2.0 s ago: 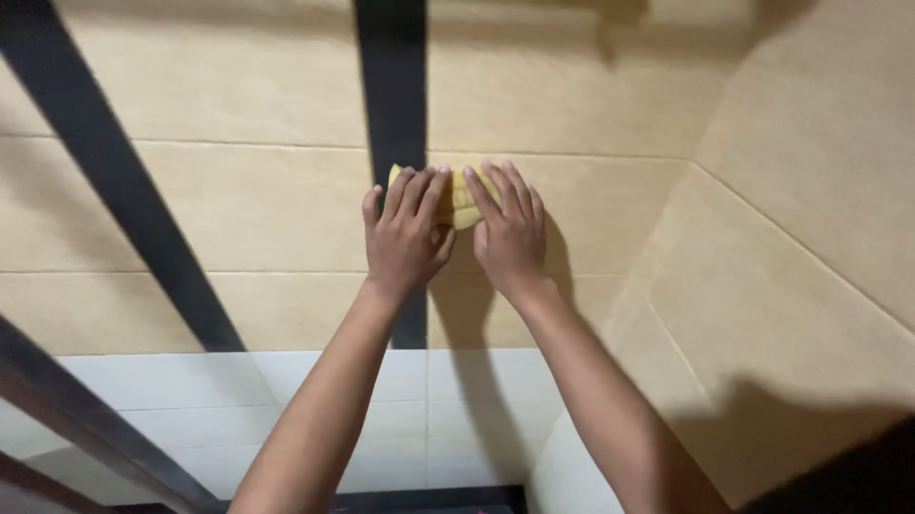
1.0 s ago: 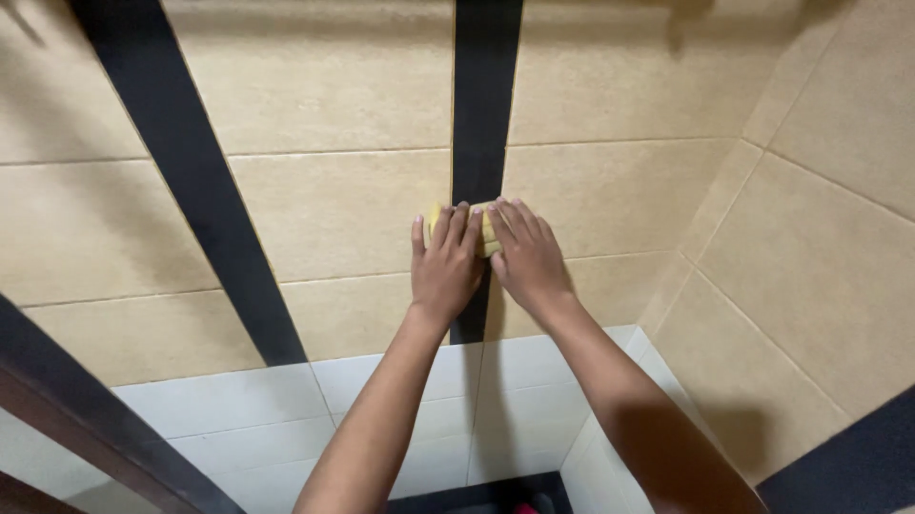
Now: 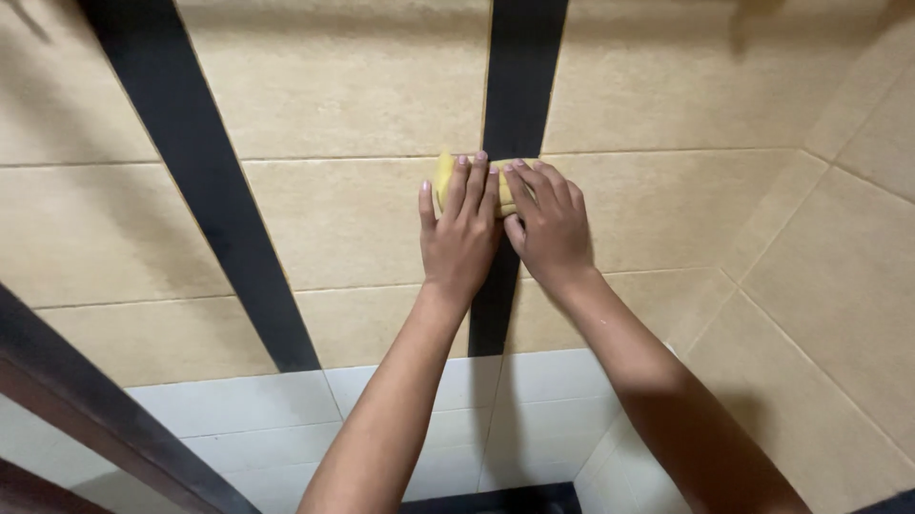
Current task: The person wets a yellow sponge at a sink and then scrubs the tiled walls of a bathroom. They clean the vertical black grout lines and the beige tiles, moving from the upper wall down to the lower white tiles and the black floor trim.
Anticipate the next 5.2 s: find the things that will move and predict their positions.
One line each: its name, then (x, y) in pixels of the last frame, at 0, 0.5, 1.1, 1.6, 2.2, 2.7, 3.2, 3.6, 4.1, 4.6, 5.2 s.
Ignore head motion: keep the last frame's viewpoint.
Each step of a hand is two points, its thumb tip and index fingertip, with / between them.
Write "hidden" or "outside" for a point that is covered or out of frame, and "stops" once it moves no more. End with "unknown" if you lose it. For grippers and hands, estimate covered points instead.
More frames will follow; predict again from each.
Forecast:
yellow sponge: (490, 187) (490, 203) (488, 252) (480, 193) (481, 226) (484, 264) (486, 301) (493, 320) (498, 354) (511, 263) (512, 289)
left hand: (493, 207)/(488, 167) (490, 220)/(484, 183) (477, 263)/(479, 229) (472, 204)/(474, 177) (482, 242)/(477, 211) (482, 278)/(480, 249) (484, 318)/(482, 287) (489, 337)/(486, 306) (492, 372)/(493, 345) (501, 274)/(505, 242) (502, 304)/(507, 274)
right hand: (513, 218)/(507, 171) (508, 232)/(503, 186) (516, 277)/(501, 232) (507, 216)/(494, 181) (510, 242)/(492, 213) (511, 281)/(495, 252) (508, 315)/(494, 289) (514, 335)/(498, 309) (517, 369)/(503, 345) (540, 287)/(522, 249) (537, 310)/(518, 278)

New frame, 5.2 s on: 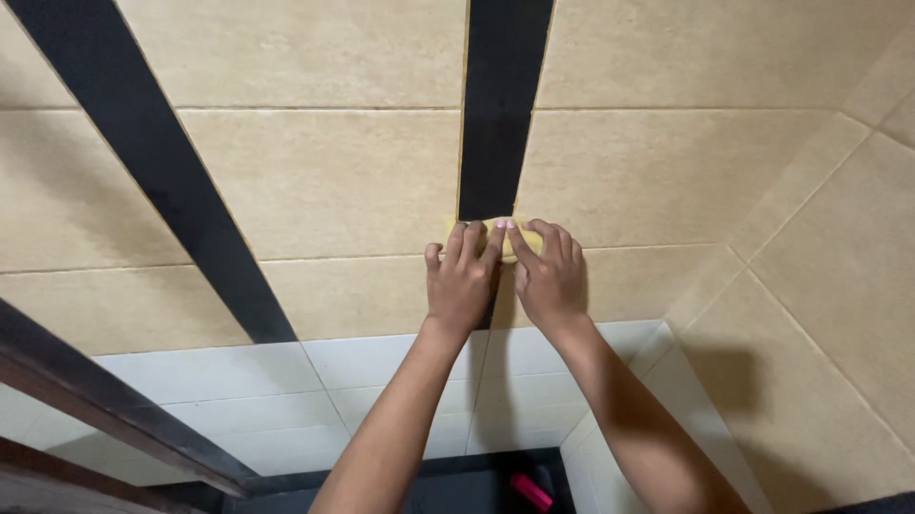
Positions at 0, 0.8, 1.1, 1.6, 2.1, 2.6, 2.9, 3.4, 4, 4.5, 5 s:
yellow sponge: (502, 240) (500, 292) (489, 256) (484, 271) (487, 302) (470, 263) (467, 265) (464, 288) (467, 318) (476, 279) (490, 281)
left hand: (491, 255)/(497, 224) (490, 310)/(494, 274) (483, 275)/(481, 240) (483, 290)/(479, 257) (480, 324)/(479, 291) (466, 291)/(462, 251) (468, 285)/(461, 250) (466, 309)/(457, 278) (466, 339)/(459, 309) (476, 302)/(473, 264) (487, 302)/(487, 267)
right hand: (527, 261)/(509, 228) (525, 317)/(507, 281) (511, 276)/(493, 241) (506, 288)/(486, 256) (504, 317)/(487, 288) (491, 282)/(471, 251) (489, 282)/(469, 254) (482, 300)/(463, 277) (481, 329)/(464, 306) (496, 299)/(479, 267) (508, 296)/(490, 268)

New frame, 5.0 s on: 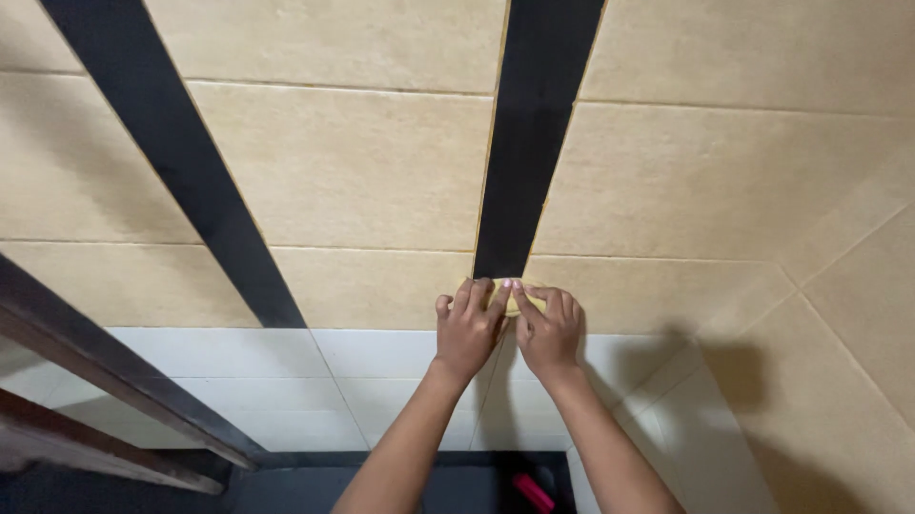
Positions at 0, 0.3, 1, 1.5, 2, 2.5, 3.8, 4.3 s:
yellow sponge: (509, 297) (508, 306) (493, 301) (476, 313) (474, 321) (478, 346) (599, 217) (652, 224)
left hand: (505, 318)/(507, 284) (502, 325)/(504, 294) (486, 327)/(489, 286) (472, 336)/(469, 301) (470, 342)/(467, 312) (467, 361)/(467, 333) (575, 236)/(594, 199) (635, 238)/(650, 216)
right hand: (526, 313)/(511, 284) (525, 322)/(512, 294) (511, 322)/(494, 292) (490, 326)/(474, 302) (488, 333)/(473, 312) (493, 358)/(478, 336) (625, 257)/(625, 202) (679, 252)/(667, 215)

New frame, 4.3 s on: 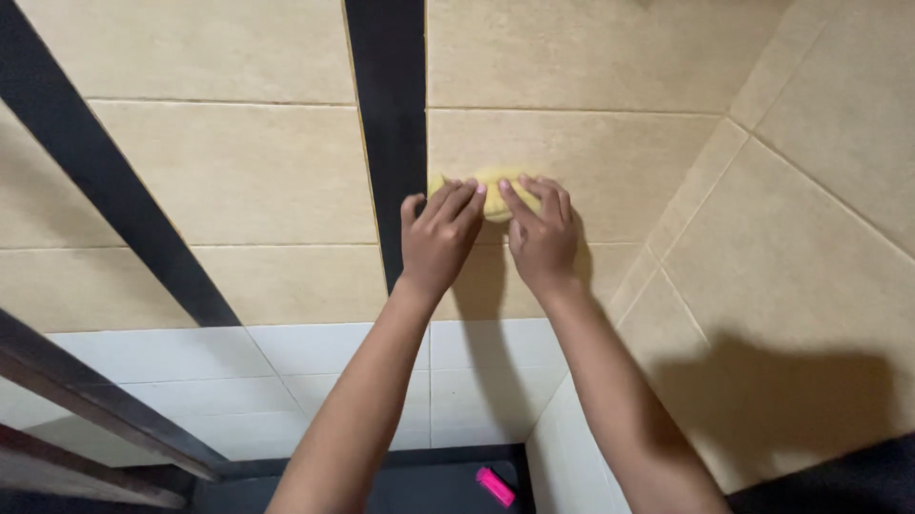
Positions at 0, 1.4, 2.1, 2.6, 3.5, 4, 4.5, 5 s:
yellow sponge: (489, 196) (555, 214) (593, 238) (588, 314) (533, 185) (483, 260) (458, 302) (424, 357)
left hand: (475, 208)/(480, 187) (540, 232)/(548, 205) (573, 257)/(587, 231) (566, 335)/(580, 309) (512, 215)/(528, 178) (468, 273)/(474, 249) (445, 318)/(450, 298) (417, 379)/(417, 355)
right hand: (522, 220)/(501, 188) (578, 241)/(568, 200) (615, 262)/(606, 223) (604, 339)/(598, 304) (565, 220)/(555, 167) (515, 281)/(497, 249) (493, 321)/(474, 292) (451, 374)/(432, 346)

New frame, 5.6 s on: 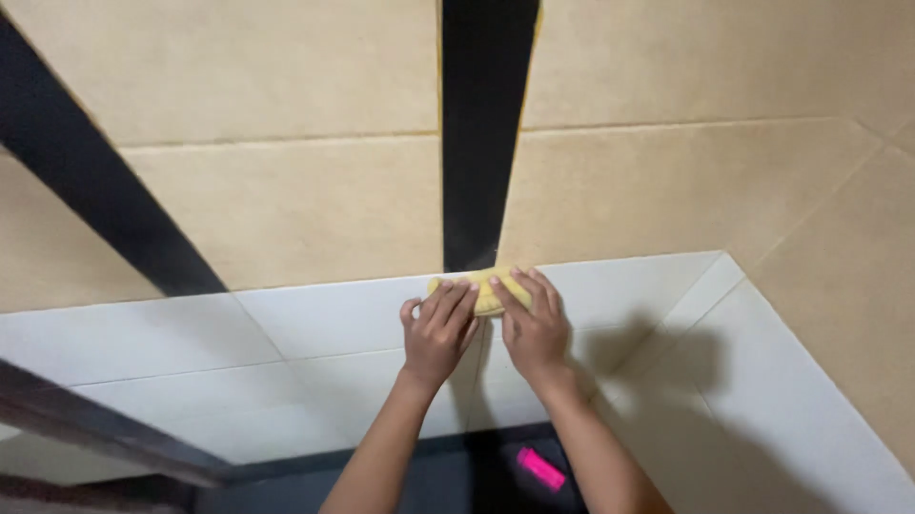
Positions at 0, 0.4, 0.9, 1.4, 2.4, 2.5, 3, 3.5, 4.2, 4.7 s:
yellow sponge: (483, 293) (492, 273) (490, 305) (506, 180) (519, 232) (520, 244) (528, 279) (575, 142) (560, 267) (520, 363)
left hand: (476, 314)/(476, 286) (485, 297)/(483, 270) (479, 323)/(482, 296) (492, 206)/(496, 167) (502, 250)/(509, 233) (499, 262)/(508, 243) (516, 296)/(522, 270) (563, 168)/(574, 133) (543, 283)/(555, 264) (505, 389)/(511, 366)
right hand: (511, 308)/(493, 281) (523, 292)/(501, 262) (519, 326)/(495, 292) (545, 212)/(535, 158) (553, 249)/(535, 222) (552, 260)/(535, 233) (564, 296)/(550, 273) (621, 170)/(603, 127) (591, 290)/(581, 258) (544, 378)/(536, 354)

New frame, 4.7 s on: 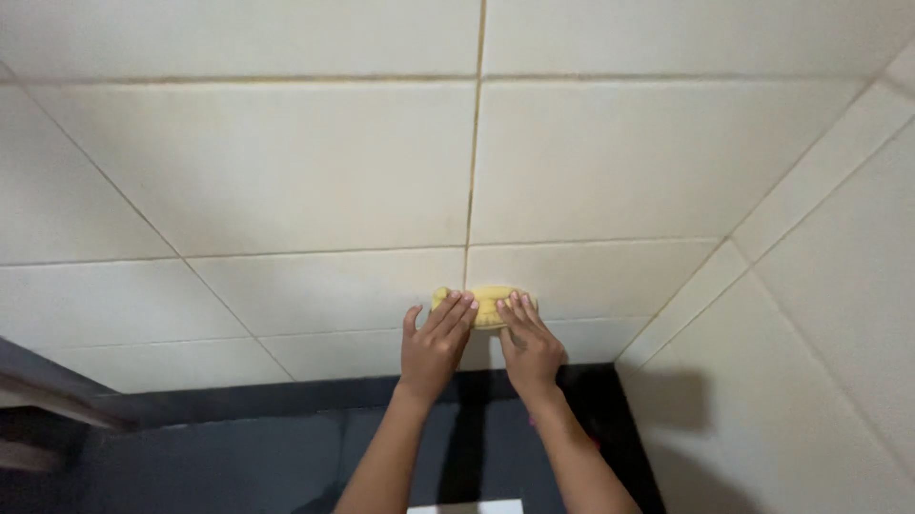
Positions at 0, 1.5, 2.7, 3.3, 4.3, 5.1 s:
yellow sponge: (485, 307) (418, 422) (457, 427) (499, 369) (490, 308) (512, 309)
left hand: (468, 328)/(475, 308) (421, 422)/(418, 393) (438, 431)/(451, 397) (427, 346)/(419, 305) (420, 344)/(430, 299) (414, 350)/(428, 295)
right hand: (506, 324)/(500, 300) (432, 454)/(433, 407) (464, 460)/(461, 406) (519, 395)/(502, 355) (500, 326)/(474, 302) (511, 327)/(497, 299)

